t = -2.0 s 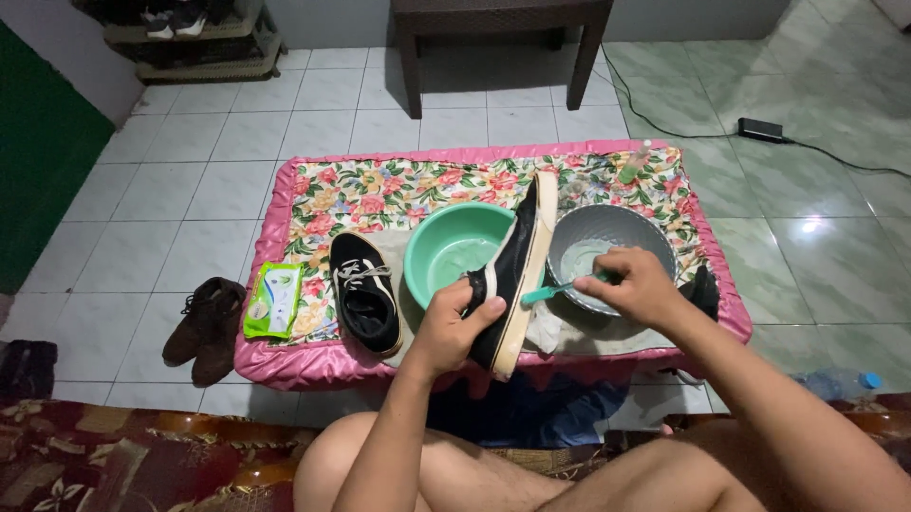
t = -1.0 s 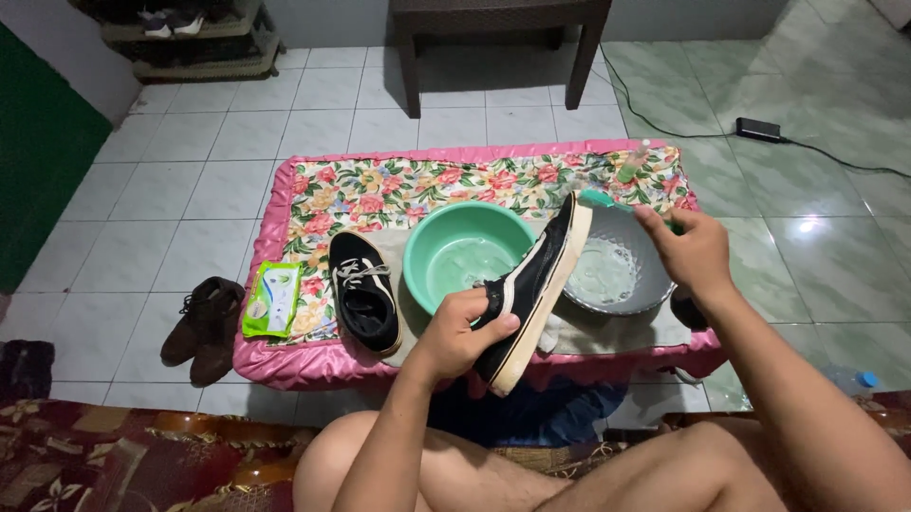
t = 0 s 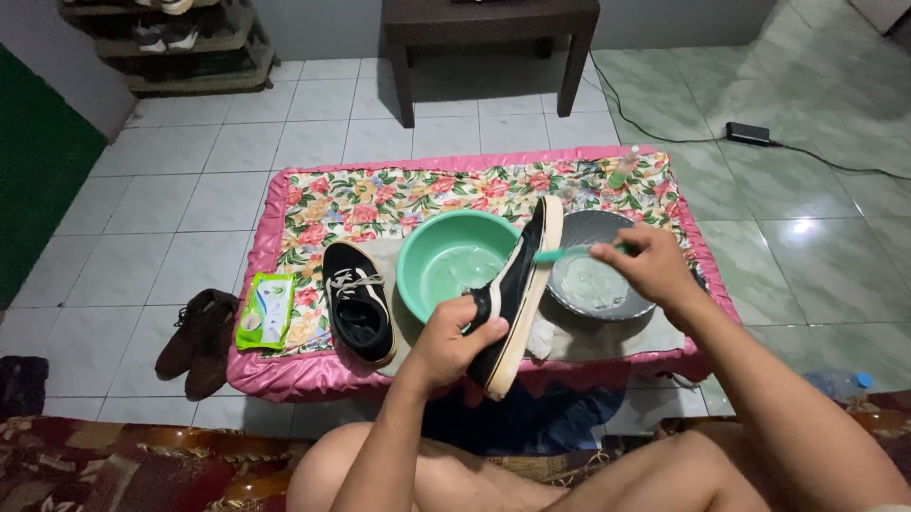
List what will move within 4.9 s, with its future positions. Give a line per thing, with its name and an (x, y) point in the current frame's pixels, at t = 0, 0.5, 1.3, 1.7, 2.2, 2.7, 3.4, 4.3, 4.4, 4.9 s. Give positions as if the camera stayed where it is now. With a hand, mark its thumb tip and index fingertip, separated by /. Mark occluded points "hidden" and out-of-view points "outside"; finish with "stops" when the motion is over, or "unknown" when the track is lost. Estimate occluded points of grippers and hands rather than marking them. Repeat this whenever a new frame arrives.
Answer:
black sneaker with white stripe: (517, 294) (531, 302) (504, 282) (511, 294) (514, 297) (503, 278) (517, 295) outside outside outside
green toothbrush: (584, 250) (622, 217) (542, 330) (578, 269) (594, 242) (545, 309) (598, 242) (536, 488) outside outside
left hand: (503, 323)/(477, 342) (508, 332)/(478, 349) (500, 307)/(468, 331) (509, 323)/(472, 338) (509, 324)/(472, 341) (496, 307)/(465, 332) (507, 322)/(470, 340) outside outside outside
right hand: (591, 251)/(616, 262) (627, 217)/(651, 255) (547, 325)/(581, 310) (584, 272)/(615, 271) (606, 243)/(631, 260) (552, 308)/(585, 302) (605, 243)/(627, 260) (556, 500)/outside outside outside

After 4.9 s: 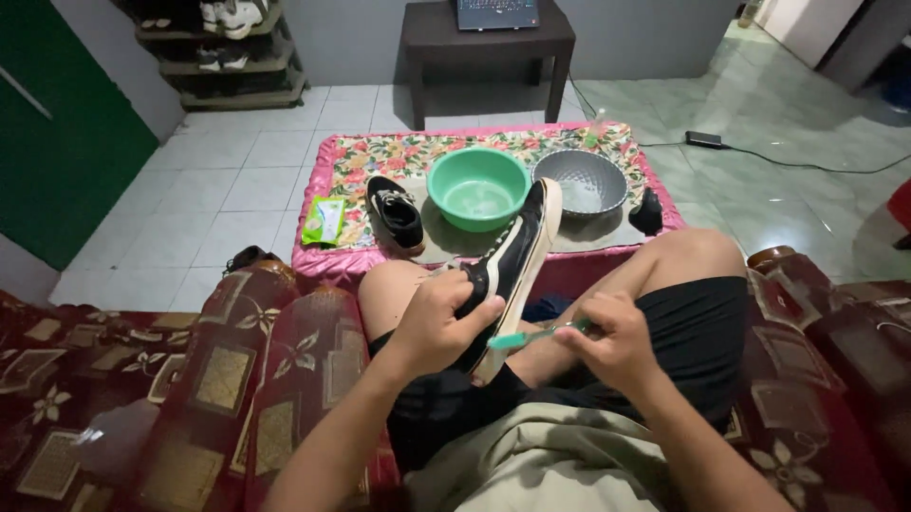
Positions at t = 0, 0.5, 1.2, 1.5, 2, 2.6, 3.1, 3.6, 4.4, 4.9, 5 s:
black sneaker with white stripe: (514, 273) (526, 286) (515, 303) (514, 300) (517, 315) (512, 308) (508, 313) (511, 309) (511, 310) (522, 285) (522, 281)
green toothbrush: (542, 333) (527, 385) (632, 271) (593, 298) (645, 272) (608, 296) (609, 287) (566, 321) (604, 292) (539, 348) (535, 357)
left hand: (498, 294)/(459, 324) (512, 311)/(461, 327) (494, 327)/(447, 336) (498, 323)/(452, 334) (487, 340)/(439, 345) (487, 337)/(442, 341) (486, 340)/(441, 342) (485, 332)/(440, 332) (486, 326)/(446, 336) (499, 302)/(464, 324) (501, 301)/(464, 323)
right hand: (553, 332)/(582, 334) (539, 387)/(593, 382) (654, 282)/(649, 320) (615, 302)/(620, 335) (663, 283)/(659, 321) (627, 299)/(623, 327) (631, 299)/(631, 335) (595, 327)/(610, 350) (623, 304)/(622, 339) (568, 350)/(587, 376) (562, 360)/(588, 379)

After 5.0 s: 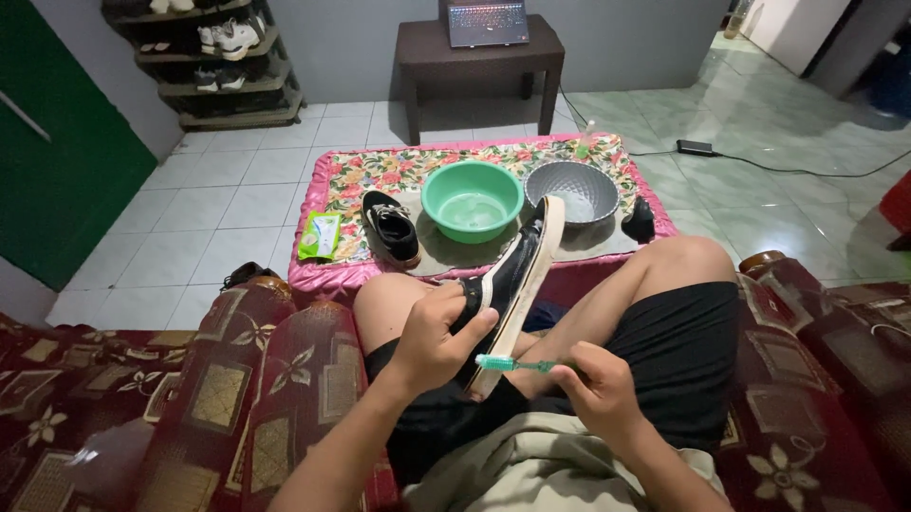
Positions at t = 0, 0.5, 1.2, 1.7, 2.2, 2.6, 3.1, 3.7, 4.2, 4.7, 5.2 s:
green toothbrush: (528, 366) (527, 368) (527, 367) (528, 367) (527, 366) (526, 366) (526, 367) (527, 368) (527, 368) (531, 356) (600, 240)
right hand: (555, 368)/(582, 386) (555, 369)/(582, 385) (555, 368)/(576, 384) (555, 368)/(584, 385) (554, 368)/(572, 383) (555, 368)/(578, 384) (555, 369)/(580, 384) (555, 369)/(583, 384) (553, 370)/(577, 383) (559, 361)/(574, 368) (620, 253)/(627, 291)

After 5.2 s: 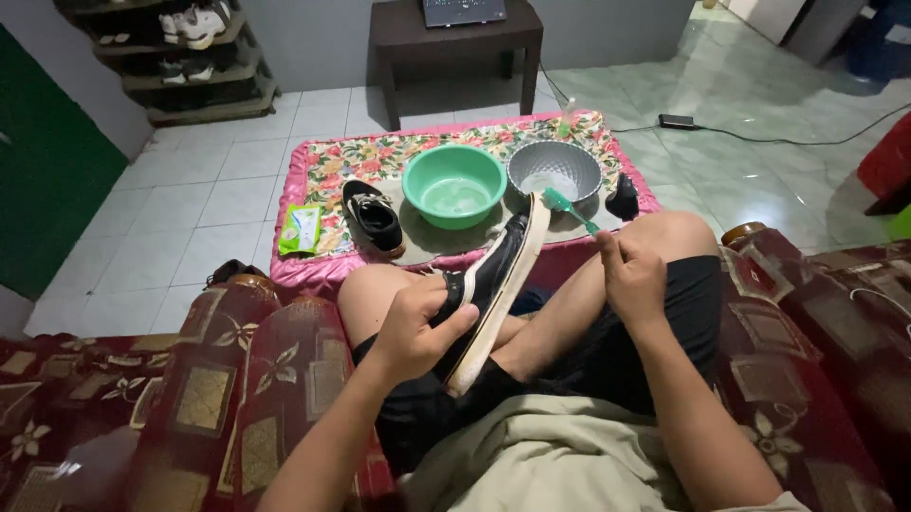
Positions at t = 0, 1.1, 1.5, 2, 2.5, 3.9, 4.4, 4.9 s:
black sneaker with white stripe: (492, 289) (482, 275) (488, 286) (491, 290) (483, 292) (481, 309) (481, 280) (480, 286)
green toothbrush: (582, 220) (490, 347) (566, 257) (598, 218) (590, 244) (606, 254) (504, 332) (585, 234)
left hand: (473, 305)/(440, 329) (464, 290)/(434, 319) (468, 307)/(432, 329) (464, 315)/(426, 331) (465, 313)/(425, 329) (455, 323)/(419, 338) (458, 288)/(428, 319) (460, 300)/(429, 323)
right hand: (602, 232)/(610, 270) (519, 339)/(537, 342) (590, 263)/(608, 293) (619, 229)/(621, 271) (614, 252)/(632, 288) (623, 252)/(628, 298) (529, 318)/(550, 340) (607, 243)/(612, 277)

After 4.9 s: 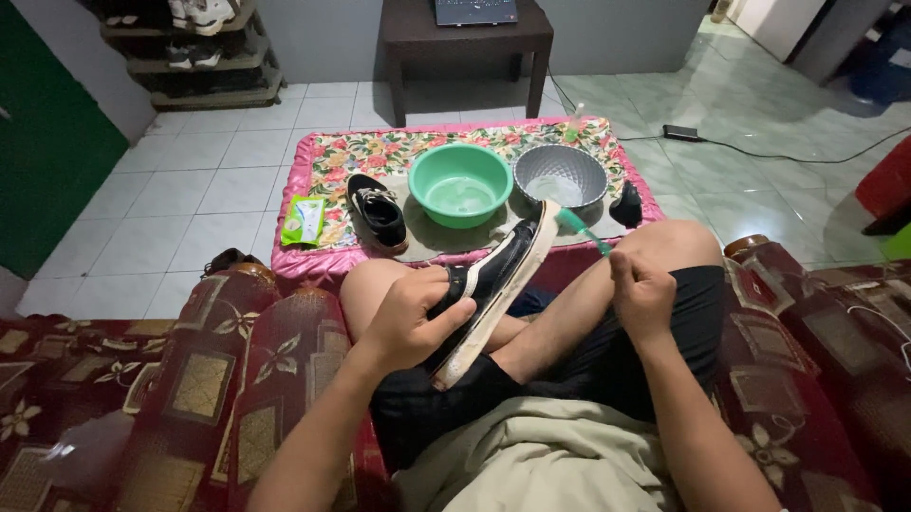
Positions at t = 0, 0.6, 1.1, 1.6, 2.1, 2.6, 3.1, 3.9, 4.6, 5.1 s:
black sneaker with white stripe: (491, 286) (521, 300) (543, 295) (555, 289) (579, 310) (574, 313) (567, 317) (573, 303) (573, 304) (580, 307)
green toothbrush: (594, 239) (614, 239) (643, 248) (653, 296) (723, 348) (720, 359) (711, 370) (719, 344) (707, 353) (709, 364)
left hand: (471, 299)/(438, 321) (486, 331)/(473, 336) (502, 339)/(488, 335) (496, 304)/(493, 293) (499, 313)/(501, 303) (474, 306)/(478, 304) (482, 311)/(480, 313) (483, 306)/(478, 275) (485, 294)/(469, 293) (459, 325)/(464, 301)
right hand: (616, 249)/(618, 284) (600, 271)/(584, 276) (607, 277)/(596, 253) (577, 318)/(608, 254) (584, 376)/(669, 244) (583, 368)/(669, 249) (564, 379)/(647, 255) (575, 346)/(638, 253) (613, 318)/(633, 249) (631, 301)/(631, 251)

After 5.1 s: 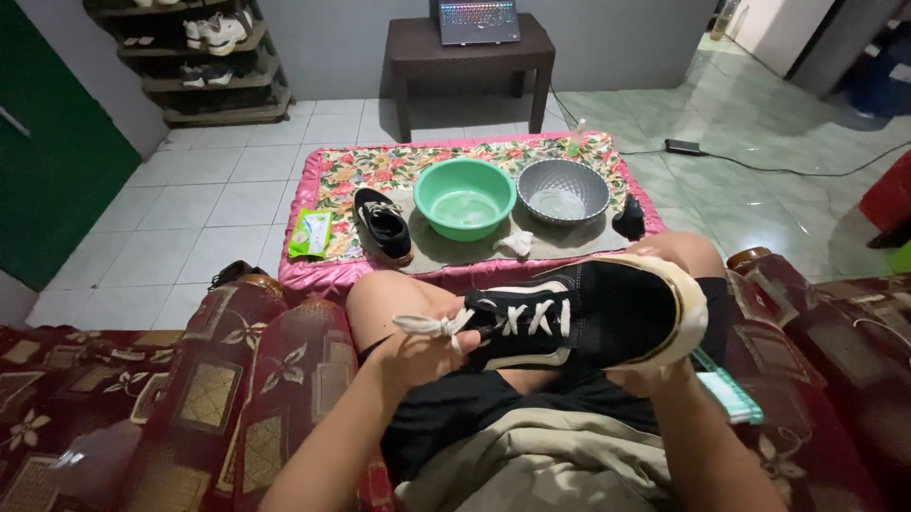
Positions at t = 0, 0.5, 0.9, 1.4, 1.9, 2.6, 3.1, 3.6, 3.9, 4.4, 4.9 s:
black sneaker with white stripe: (581, 316) (566, 286) (515, 185) (452, 187) (431, 208) (433, 207) (442, 175) (439, 210) (455, 220) (437, 207) (411, 193)
green toothbrush: (710, 373) (679, 291) (602, 152) (576, 194) (567, 203) (584, 206) (558, 106) (488, 211) (505, 199) (489, 242) (455, 252)
left hand: (461, 335)/(466, 311) (487, 332)/(504, 308) (484, 208)/(493, 206) (442, 236)/(438, 220) (407, 232)/(425, 226) (423, 237)/(430, 226) (430, 199)/(436, 187) (421, 218)/(428, 208) (437, 238)/(447, 229) (423, 225)/(436, 217) (399, 218)/(411, 211)
right hand: (631, 310)/(630, 260) (632, 241)/(620, 213) (610, 164)/(623, 155) (593, 202)/(588, 194) (589, 198)/(580, 204) (603, 202)/(593, 205) (572, 108)/(580, 125) (500, 206)/(512, 222) (512, 201)/(517, 221) (499, 249)/(504, 266) (479, 265)/(486, 292)

